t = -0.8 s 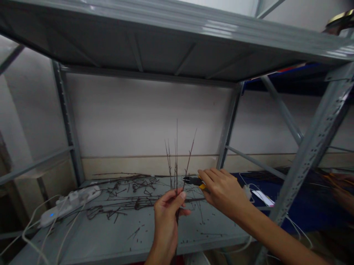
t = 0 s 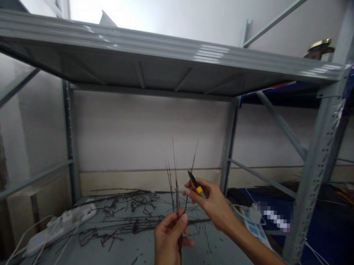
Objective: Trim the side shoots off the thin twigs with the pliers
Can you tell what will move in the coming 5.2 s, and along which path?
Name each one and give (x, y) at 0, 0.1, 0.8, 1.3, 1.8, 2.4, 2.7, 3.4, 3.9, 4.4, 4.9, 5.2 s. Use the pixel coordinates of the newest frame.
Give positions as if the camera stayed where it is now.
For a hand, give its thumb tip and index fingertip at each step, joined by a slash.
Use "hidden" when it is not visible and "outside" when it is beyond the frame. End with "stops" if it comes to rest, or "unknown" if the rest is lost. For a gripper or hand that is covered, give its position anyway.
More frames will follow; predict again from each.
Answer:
yellow-handled cutting pliers: (198, 188) (201, 183) (206, 179) (208, 183) (207, 189) (201, 183) (202, 190) (198, 202) (198, 201) (200, 199) (199, 198) (198, 197)
small bunch of thin twigs: (179, 208) (180, 208) (183, 197) (182, 196) (182, 204) (184, 207) (180, 203) (181, 205) (178, 208) (181, 208) (182, 206) (182, 205)
left hand: (188, 215)/(184, 213) (188, 216)/(183, 214) (191, 198)/(193, 197) (189, 192)/(188, 190) (189, 198)/(191, 196) (192, 205)/(194, 196) (182, 201)/(182, 194) (185, 203)/(184, 199) (182, 202)/(181, 199) (184, 205)/(185, 203) stops
right hand: (185, 188)/(186, 188) (188, 181)/(188, 181) (191, 178)/(192, 180) (210, 184)/(205, 178) (217, 190)/(212, 190) (191, 184)/(191, 187) (195, 188)/(195, 187) (200, 201)/(193, 187) (193, 201)/(191, 197) (193, 200)/(189, 196) (191, 199)/(191, 194) (188, 200)/(198, 198)

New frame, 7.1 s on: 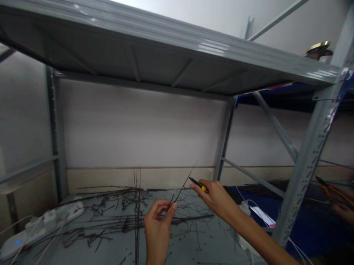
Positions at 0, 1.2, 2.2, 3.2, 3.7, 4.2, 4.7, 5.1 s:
yellow-handled cutting pliers: (202, 188) (202, 180) (164, 197) (164, 214) (176, 169) (174, 164) (172, 163) (163, 180)
small bunch of thin twigs: (173, 204) (173, 206) (141, 234) (144, 215) (148, 205) (148, 205) (143, 215) (135, 222)
left hand: (176, 204)/(171, 206) (177, 206)/(172, 209) (136, 204)/(139, 199) (155, 189)/(156, 191) (158, 193)/(159, 194) (157, 194)/(159, 195) (153, 195)/(155, 197) (133, 198)/(137, 201)
right hand: (191, 184)/(197, 193) (191, 179)/(198, 187) (151, 201)/(158, 195) (153, 208)/(152, 221) (167, 171)/(173, 171) (169, 167)/(173, 166) (169, 165)/(170, 169) (152, 183)/(158, 186)

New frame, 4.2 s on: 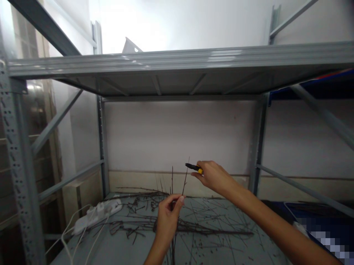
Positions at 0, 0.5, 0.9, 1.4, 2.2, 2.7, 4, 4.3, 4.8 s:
yellow-handled cutting pliers: (199, 170) (196, 169) (189, 186) (180, 200) (191, 193) (188, 189) (180, 205) (184, 208) (187, 212)
small bunch of thin twigs: (176, 207) (173, 216) (167, 219) (164, 213) (168, 219) (166, 219) (167, 220) (162, 218) (171, 208)
left hand: (184, 198)/(185, 200) (180, 198)/(182, 201) (163, 198)/(166, 201) (173, 194)/(171, 189) (178, 197)/(178, 197) (177, 198)/(177, 198) (159, 195)/(165, 199) (165, 190)/(163, 186) (180, 191)/(178, 189)
right hand: (193, 173)/(198, 172) (193, 171)/(195, 175) (178, 188)/(184, 191) (168, 199)/(172, 205) (188, 199)/(189, 193) (185, 194)/(188, 192) (171, 207)/(174, 203) (174, 205)/(176, 205) (173, 212)/(178, 213)

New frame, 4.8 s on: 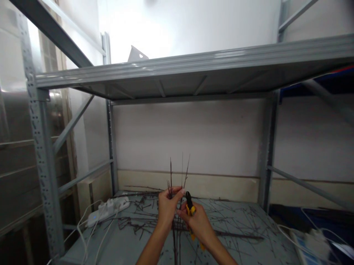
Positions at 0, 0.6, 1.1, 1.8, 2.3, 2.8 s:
yellow-handled cutting pliers: (191, 211) (209, 175) (204, 173) (203, 187) (194, 193) (206, 191)
small bunch of thin twigs: (175, 206) (175, 207) (175, 208) (171, 215) (172, 217) (165, 215)
left hand: (183, 190)/(182, 188) (185, 194)/(182, 193) (186, 195)/(184, 194) (184, 195)/(182, 197) (186, 196)/(185, 198) (169, 190)/(170, 190)
right hand: (177, 210)/(182, 211) (202, 180)/(205, 178) (199, 178)/(204, 177) (198, 191)/(205, 190) (192, 199)/(197, 196) (190, 193)/(197, 199)

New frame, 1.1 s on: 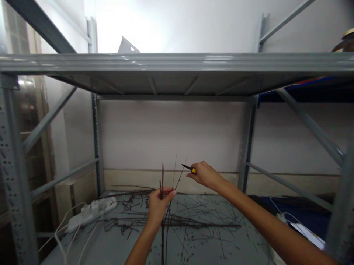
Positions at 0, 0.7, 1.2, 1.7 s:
yellow-handled cutting pliers: (192, 170) (191, 183) (182, 189) (193, 187)
small bunch of thin twigs: (164, 205) (160, 212) (161, 214) (154, 212)
left hand: (175, 192)/(173, 191) (173, 191)/(171, 194) (175, 192)/(174, 195) (159, 187)/(160, 188)
right hand: (188, 175)/(192, 174) (186, 188)/(192, 186) (180, 195)/(185, 192) (179, 189)/(185, 195)

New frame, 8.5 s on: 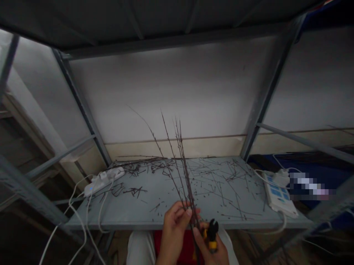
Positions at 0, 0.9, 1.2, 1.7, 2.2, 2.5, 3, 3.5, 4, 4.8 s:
yellow-handled cutting pliers: (211, 239) (212, 234) (206, 240) (209, 249) (197, 191) (196, 187) (191, 187) (189, 190) (189, 195) (188, 193)
bunch of long twigs with side shoots: (186, 180) (192, 200) (186, 203) (179, 179) (188, 158) (183, 161) (175, 166) (174, 169) (172, 177) (174, 177)
left hand: (192, 209)/(194, 208) (195, 236)/(189, 212) (186, 239)/(180, 219) (172, 238)/(171, 223) (187, 209)/(185, 197) (181, 196)/(183, 191) (177, 190)/(178, 187) (173, 192)/(173, 188) (174, 194)/(173, 193) (176, 197)/(175, 195)
right hand: (195, 228)/(197, 227) (198, 224)/(197, 218) (191, 230)/(190, 221) (186, 240)/(187, 224) (183, 188)/(186, 187) (183, 184)/(184, 182) (181, 184)/(182, 183) (179, 188)/(179, 188) (178, 191)/(179, 193) (176, 190)/(179, 184)

